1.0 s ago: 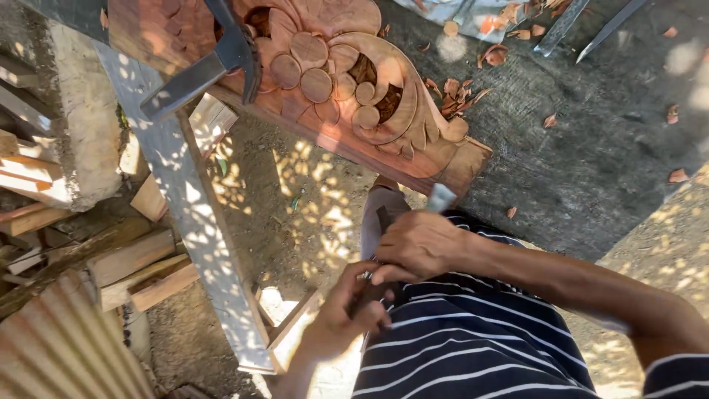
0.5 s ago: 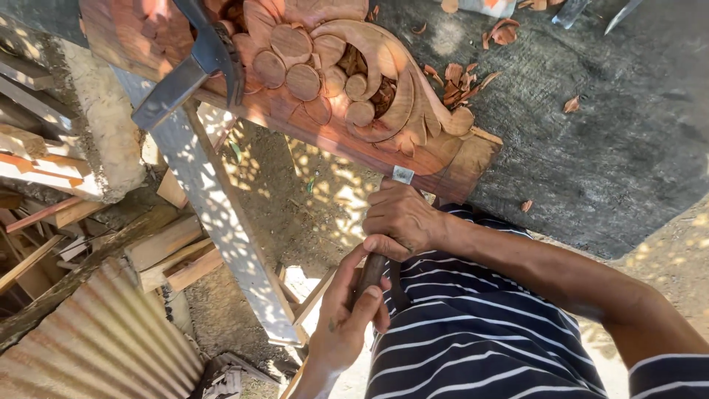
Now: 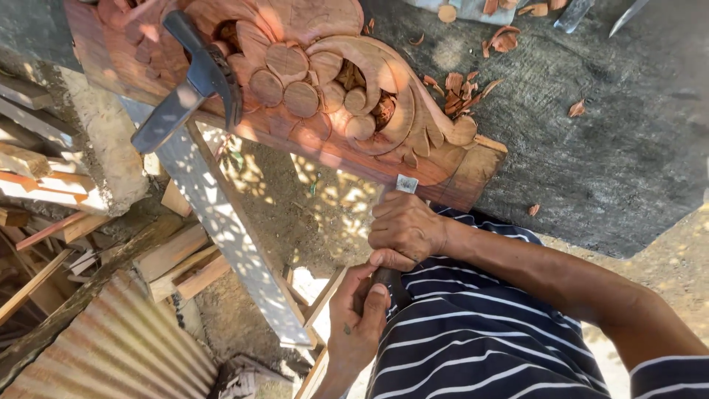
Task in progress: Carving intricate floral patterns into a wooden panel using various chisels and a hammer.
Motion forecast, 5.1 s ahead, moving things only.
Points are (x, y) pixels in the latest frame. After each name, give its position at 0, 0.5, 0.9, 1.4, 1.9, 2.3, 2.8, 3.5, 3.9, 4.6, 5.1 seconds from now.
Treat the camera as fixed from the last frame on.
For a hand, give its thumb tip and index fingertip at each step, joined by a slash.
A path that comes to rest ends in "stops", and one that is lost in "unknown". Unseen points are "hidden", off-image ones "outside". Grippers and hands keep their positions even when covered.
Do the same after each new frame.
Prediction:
wide chisel with dark wooden handle: (392, 244) (390, 234) (391, 234) (384, 240) (410, 269) (392, 251) (394, 247) (393, 243) (395, 234) (397, 233) (422, 267)
left hand: (380, 284)/(383, 263) (377, 281)/(383, 266) (375, 275)/(384, 257) (347, 329)/(350, 326) (391, 311)/(376, 312) (383, 294)/(382, 260) (384, 293)/(384, 262) (384, 286)/(385, 260) (382, 276)/(386, 261) (389, 277)/(391, 258) (406, 307)/(416, 284)
right hand: (371, 257)/(398, 241) (369, 266)/(394, 242) (370, 262)/(398, 238) (368, 251)/(395, 229) (386, 297)/(417, 266) (381, 284)/(402, 249) (379, 279)/(400, 248) (378, 279)/(402, 244) (375, 253)/(400, 240) (382, 250)/(405, 238) (411, 284)/(428, 263)

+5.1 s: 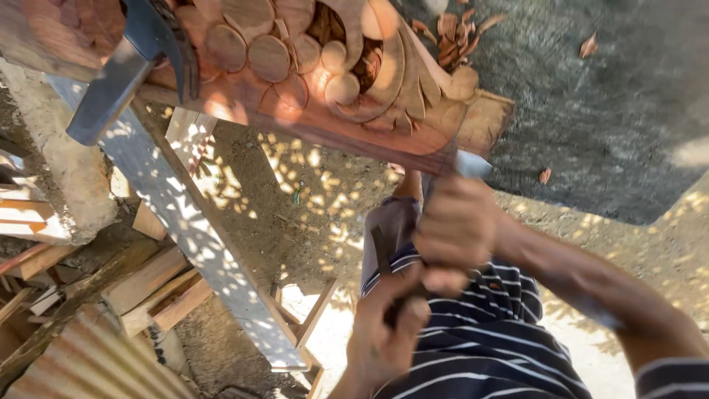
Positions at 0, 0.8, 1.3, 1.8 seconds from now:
wide chisel with dark wooden handle: (432, 242) (403, 219) (409, 219) (408, 214)
left hand: (417, 290)/(426, 264) (400, 266)/(401, 245) (400, 264)/(403, 246) (395, 263)/(399, 246)
right hand: (421, 263)/(437, 240) (390, 236)/(415, 221) stops

